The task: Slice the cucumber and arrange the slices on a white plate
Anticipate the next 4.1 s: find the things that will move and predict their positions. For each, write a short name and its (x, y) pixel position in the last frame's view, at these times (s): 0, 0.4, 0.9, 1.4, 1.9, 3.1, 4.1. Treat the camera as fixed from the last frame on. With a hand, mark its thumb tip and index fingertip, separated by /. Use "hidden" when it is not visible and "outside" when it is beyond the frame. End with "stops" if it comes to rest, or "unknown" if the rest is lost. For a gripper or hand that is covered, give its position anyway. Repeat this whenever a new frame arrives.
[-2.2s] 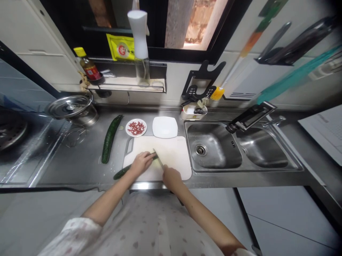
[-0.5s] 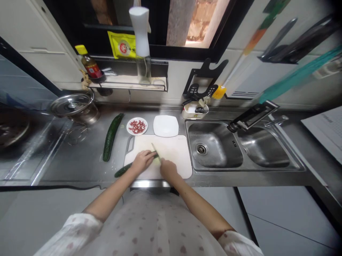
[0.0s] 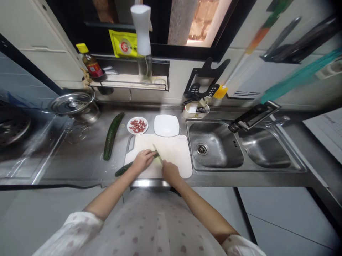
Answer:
right hand: (165, 167)/(164, 165) (164, 163)/(162, 162) (165, 166)/(163, 165) (164, 163)/(162, 163) (166, 170)/(165, 168) (167, 171)/(165, 170) (162, 157)/(160, 156)

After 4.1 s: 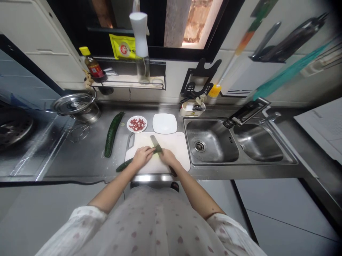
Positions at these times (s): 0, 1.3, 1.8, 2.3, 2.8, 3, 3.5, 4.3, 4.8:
kitchen knife: (158, 148) (166, 153) (165, 155) (166, 153) (167, 153) (167, 152) (164, 144) (158, 147) (158, 147)
thin cucumber slice: (158, 149) (157, 150) (155, 150) (140, 139) stops
left hand: (152, 153)/(156, 149) (155, 148)/(155, 144) (155, 148)/(155, 148) (140, 138)/(138, 138) (138, 136)/(138, 134) (140, 137)/(139, 136) (149, 148)/(150, 146) (154, 152)/(156, 149) (154, 152)/(156, 149)
right hand: (161, 153)/(159, 152) (171, 156)/(169, 151) (170, 157)/(169, 153) (175, 159)/(173, 152) (178, 159)/(175, 153) (178, 158)/(175, 153) (169, 153)/(166, 154) (164, 156)/(163, 155) (164, 157)/(163, 156)

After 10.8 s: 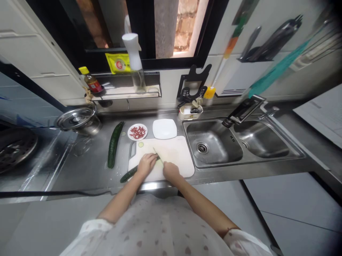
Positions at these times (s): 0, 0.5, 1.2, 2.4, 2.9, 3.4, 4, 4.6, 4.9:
kitchen knife: (159, 157) (158, 155) (155, 151) (155, 150) (156, 153) (163, 162) (166, 159) (168, 165) (168, 163)
thin cucumber slice: hidden hidden hidden hidden hidden hidden (164, 155) (158, 157) (154, 152)
left hand: (156, 159)/(158, 156) (156, 159)/(158, 156) (156, 159)/(158, 156) (155, 159)/(158, 156) (156, 159)/(158, 156) (155, 158)/(158, 156) (149, 155)/(150, 153) (163, 159)/(162, 156) (154, 152)/(155, 151)
right hand: (166, 167)/(164, 167) (165, 165)/(163, 165) (161, 160)/(160, 160) (161, 160)/(159, 160) (164, 163)/(162, 163) (171, 172)/(169, 172) (175, 170)/(174, 161) (176, 174)/(173, 162) (177, 172)/(176, 163)

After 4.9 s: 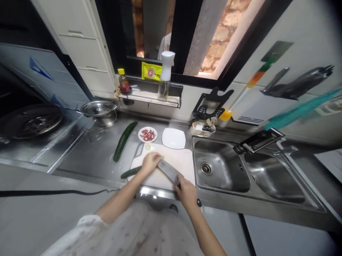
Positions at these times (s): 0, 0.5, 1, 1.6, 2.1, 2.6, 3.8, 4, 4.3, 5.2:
kitchen knife: (170, 172) (173, 169) (174, 168) (170, 163) (165, 161) (163, 161) (164, 165) (164, 163) (162, 161) (162, 160)
thin cucumber slice: (160, 158) (150, 147) stops
left hand: (160, 157)/(160, 157) (149, 148)/(149, 145) (150, 148)/(150, 147) (153, 160)/(154, 159) (159, 164)/(161, 162) stops
right hand: (178, 184)/(178, 175) (180, 181)/(181, 174) (180, 180)/(180, 173) (173, 171)/(172, 174) (169, 169)/(168, 172) (168, 170)/(167, 173) (169, 176)/(168, 177) (169, 176)/(168, 176) (168, 173)/(166, 172) (167, 172)/(165, 172)

